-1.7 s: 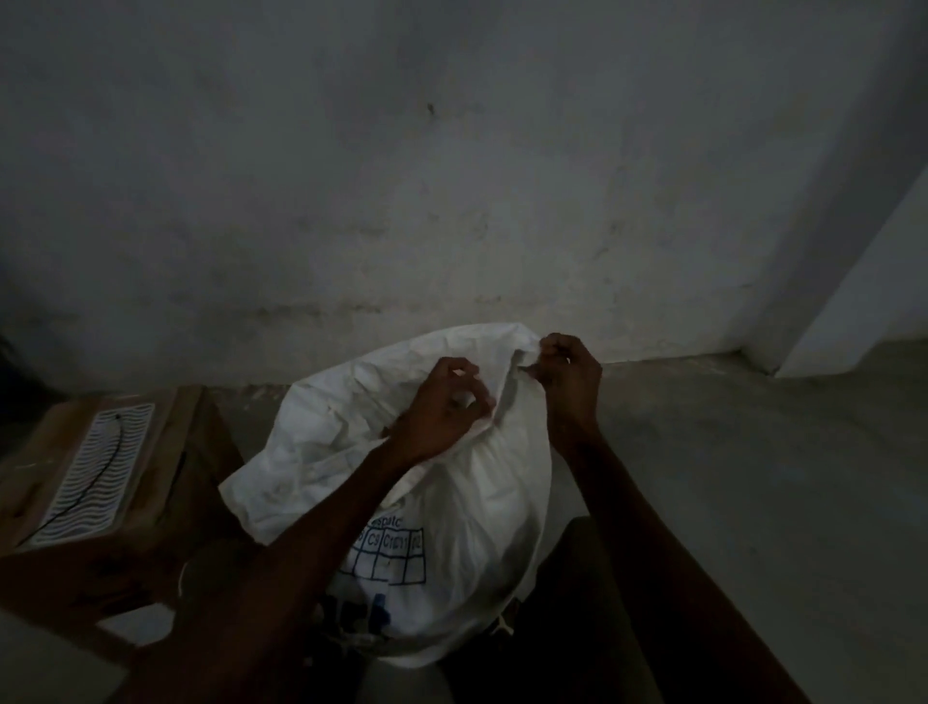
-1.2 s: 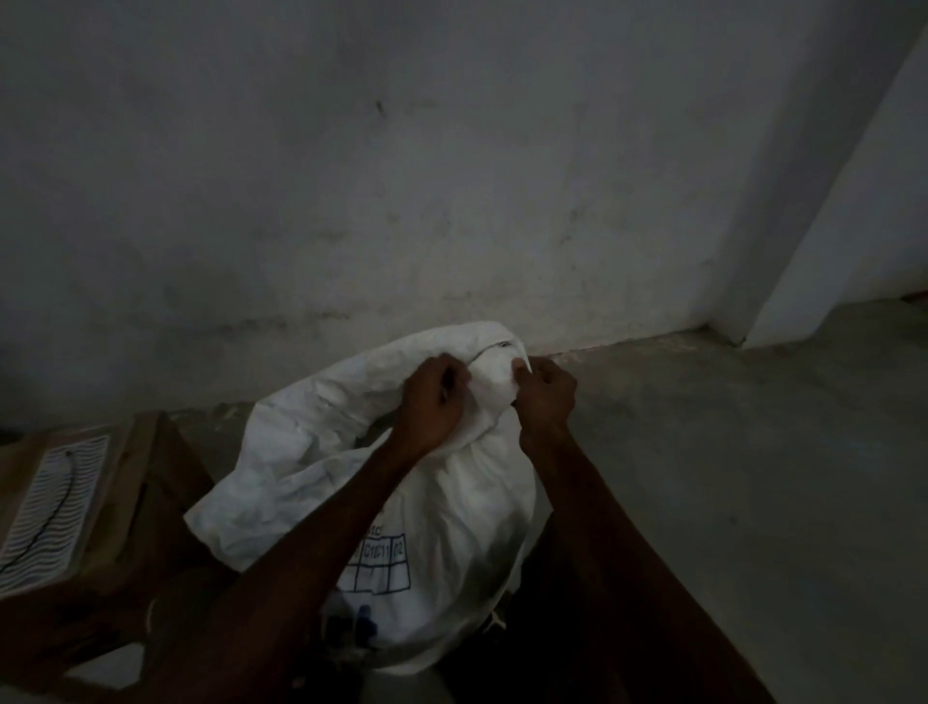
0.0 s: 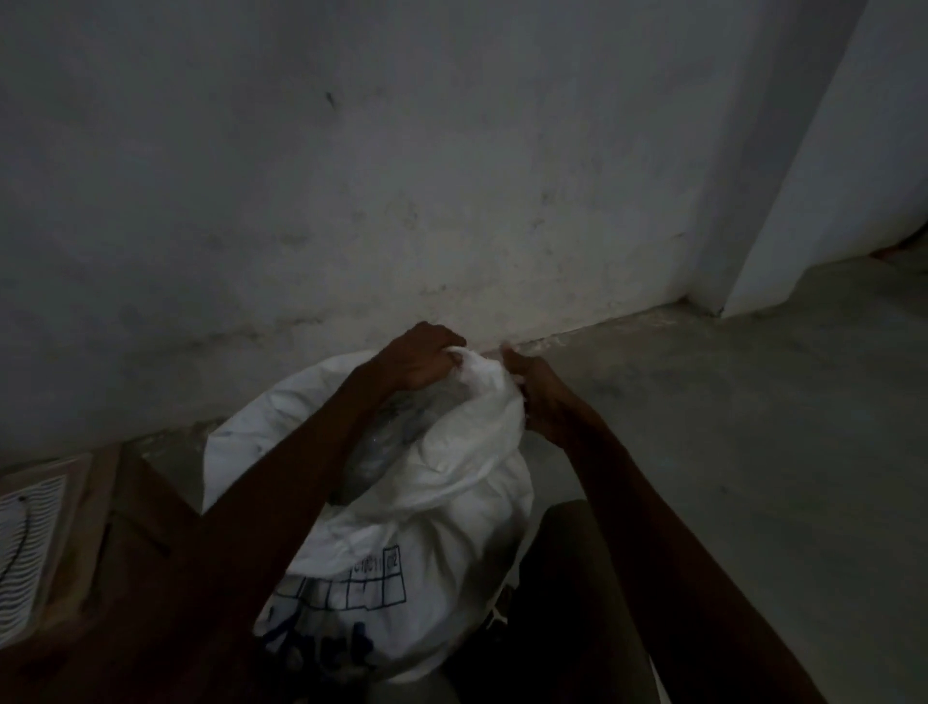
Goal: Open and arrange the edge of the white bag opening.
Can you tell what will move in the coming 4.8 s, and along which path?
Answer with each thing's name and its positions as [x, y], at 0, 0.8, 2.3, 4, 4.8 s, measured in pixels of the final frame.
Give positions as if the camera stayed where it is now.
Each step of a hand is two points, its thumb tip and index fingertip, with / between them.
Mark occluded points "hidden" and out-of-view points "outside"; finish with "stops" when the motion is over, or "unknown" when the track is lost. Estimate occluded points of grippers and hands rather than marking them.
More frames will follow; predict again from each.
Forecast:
white woven sack: [384, 508] [368, 503] [354, 531] [355, 532] [349, 540]
left hand: [460, 358]/[459, 369] [455, 441]/[445, 404] [388, 519]/[372, 461] [275, 545]/[223, 582] [251, 513]/[189, 525]
right hand: [499, 347]/[485, 373] [495, 392]/[489, 392] [445, 488]/[424, 459] [354, 551]/[353, 502] [350, 535]/[356, 480]

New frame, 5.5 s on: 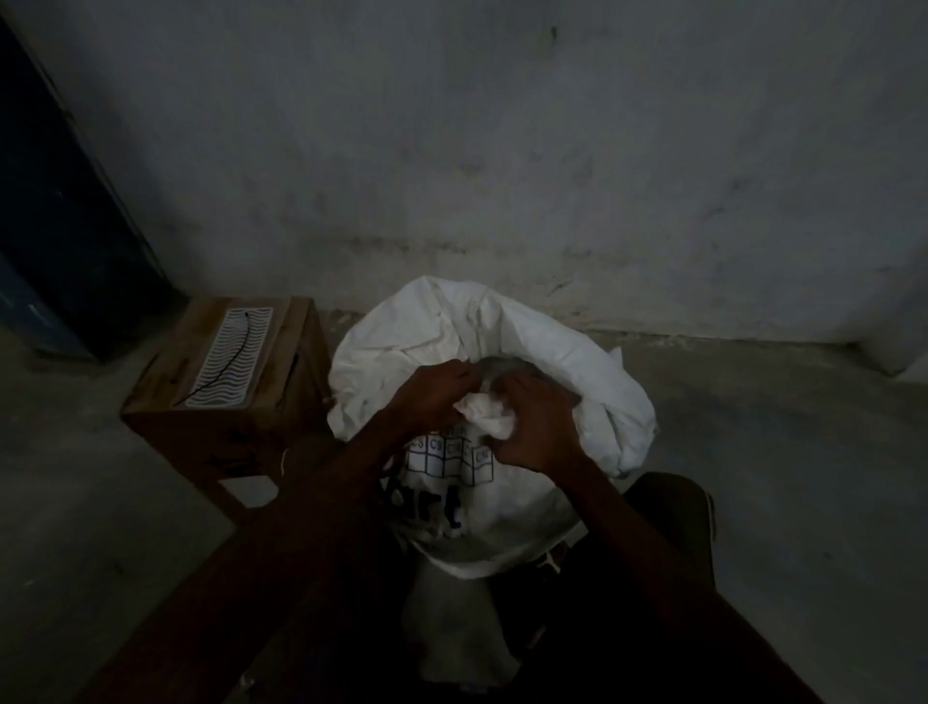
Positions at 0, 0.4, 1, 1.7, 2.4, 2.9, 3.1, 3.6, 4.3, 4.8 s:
white woven sack: [486, 421] [490, 419] [479, 412] [489, 405] [481, 382] [488, 388] [491, 395] [498, 413] [503, 402] [503, 397]
left hand: [466, 405]/[476, 386] [460, 449]/[473, 392] [455, 463]/[467, 441] [426, 307]/[417, 279] [467, 266]/[465, 272] [482, 272]/[478, 284] [494, 250]/[480, 264] [482, 282]/[479, 295] [532, 282]/[530, 282] [566, 286]/[561, 294]
right hand: [484, 437]/[493, 393] [484, 447]/[480, 421] [468, 468]/[480, 440] [475, 305]/[481, 280] [483, 260]/[488, 262] [499, 256]/[504, 273] [513, 280]/[517, 283] [524, 299]/[531, 296] [552, 287]/[546, 296] [579, 296]/[572, 301]

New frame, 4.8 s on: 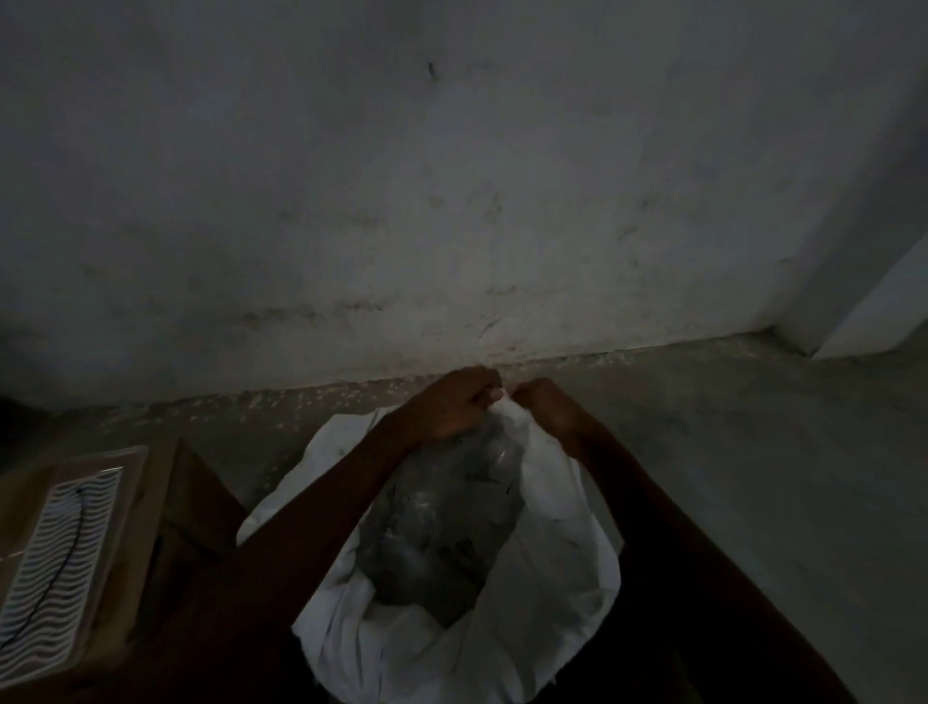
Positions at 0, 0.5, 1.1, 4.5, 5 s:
white woven sack: [442, 554] [444, 545] [431, 543] [432, 540] [424, 542]
left hand: [495, 392]/[492, 395] [510, 397]/[501, 401] [491, 393]/[484, 399] [581, 480]/[573, 475] [574, 477]/[558, 461]
right hand: [512, 400]/[505, 404] [527, 398]/[524, 420] [533, 389]/[540, 412] [579, 481]/[566, 492] [574, 516]/[571, 532]

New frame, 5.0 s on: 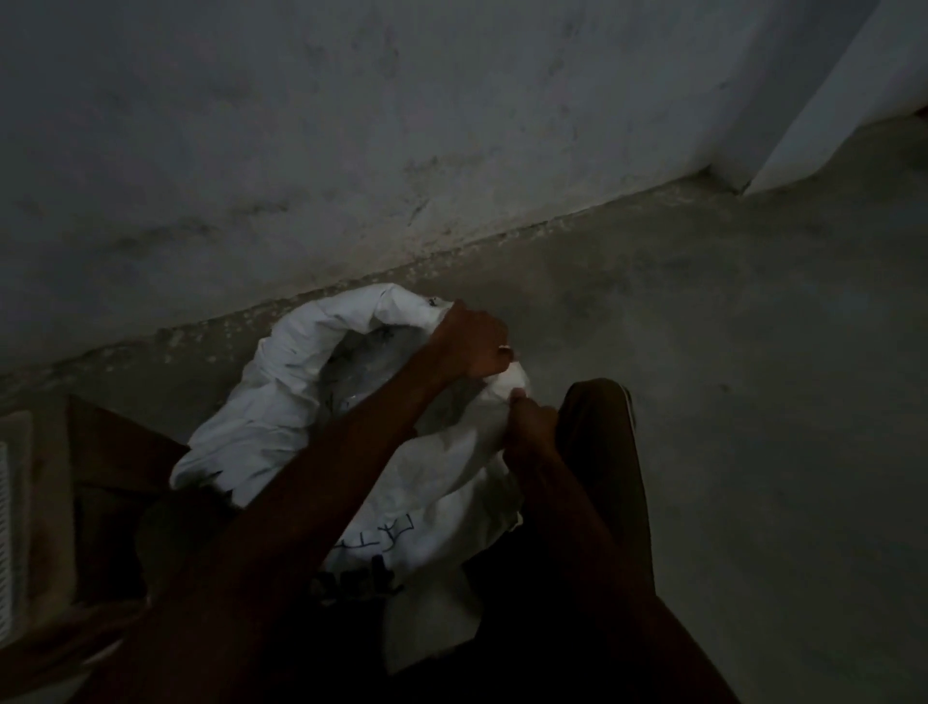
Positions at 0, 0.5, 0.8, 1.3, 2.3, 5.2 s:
white woven sack: [370, 443] [357, 430] [366, 424] [379, 437] [380, 418] [351, 449]
left hand: [512, 351]/[495, 339] [463, 462]/[452, 435] [446, 440]/[444, 422] [397, 496]/[400, 434] [388, 460]/[391, 441] [190, 462]/[85, 454]

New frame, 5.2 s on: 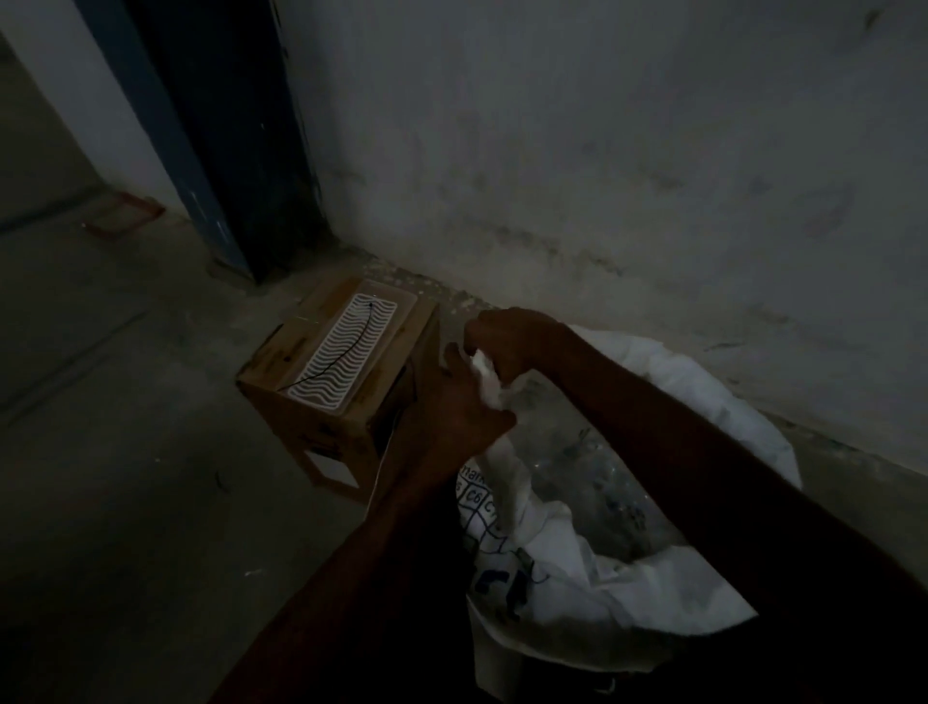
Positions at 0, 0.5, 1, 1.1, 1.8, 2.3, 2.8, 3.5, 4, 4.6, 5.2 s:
white woven sack: [609, 501] [599, 509] [595, 504] [590, 504] [598, 497] [591, 510] [591, 511] [599, 504] [601, 511] [593, 527] [584, 518]
left hand: [513, 411]/[463, 354] [496, 392]/[488, 389] [474, 405]/[466, 392] [480, 401]/[461, 376] [509, 393]/[488, 335] [521, 390]/[502, 347] [514, 391]/[507, 341] [548, 392]/[556, 357] [561, 397]/[562, 359] [567, 407]/[565, 385] [584, 394]/[579, 385]
right hand: [491, 371]/[483, 352] [498, 401]/[483, 368] [490, 399]/[476, 355] [485, 384]/[480, 351] [525, 370]/[518, 325] [546, 376]/[546, 342] [549, 382]/[559, 352] [577, 398]/[580, 373] [582, 392]/[590, 361] [594, 415]/[597, 381] [588, 401]/[595, 379]

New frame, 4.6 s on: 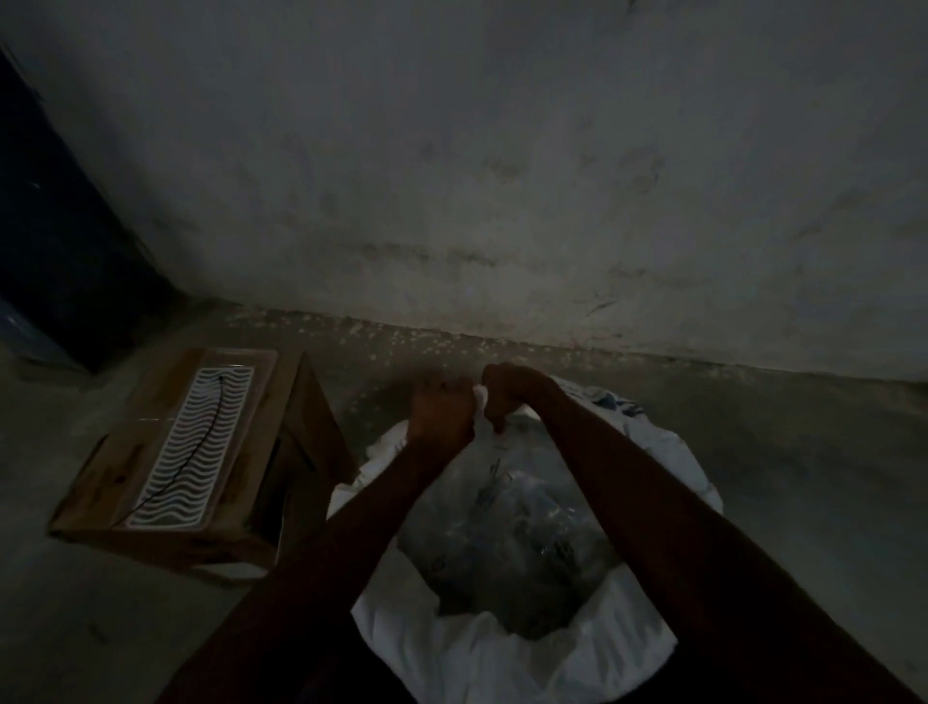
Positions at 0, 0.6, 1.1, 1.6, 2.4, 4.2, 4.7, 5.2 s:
white woven sack: [522, 544] [512, 535] [514, 533] [510, 535] [508, 537] [503, 520] [507, 532] [509, 585]
left hand: [465, 429]/[458, 405] [481, 407]/[474, 398] [504, 410]/[494, 388] [544, 421]/[547, 377] [578, 410]/[570, 398] [584, 625]/[583, 572] [580, 597]/[583, 559] [552, 680]/[561, 638]
right hand: [493, 428]/[488, 390] [485, 413]/[487, 386] [507, 410]/[515, 381] [555, 426]/[558, 402] [601, 436]/[621, 415] [667, 475]/[662, 500] [608, 538]/[600, 562] [681, 627]/[647, 585]

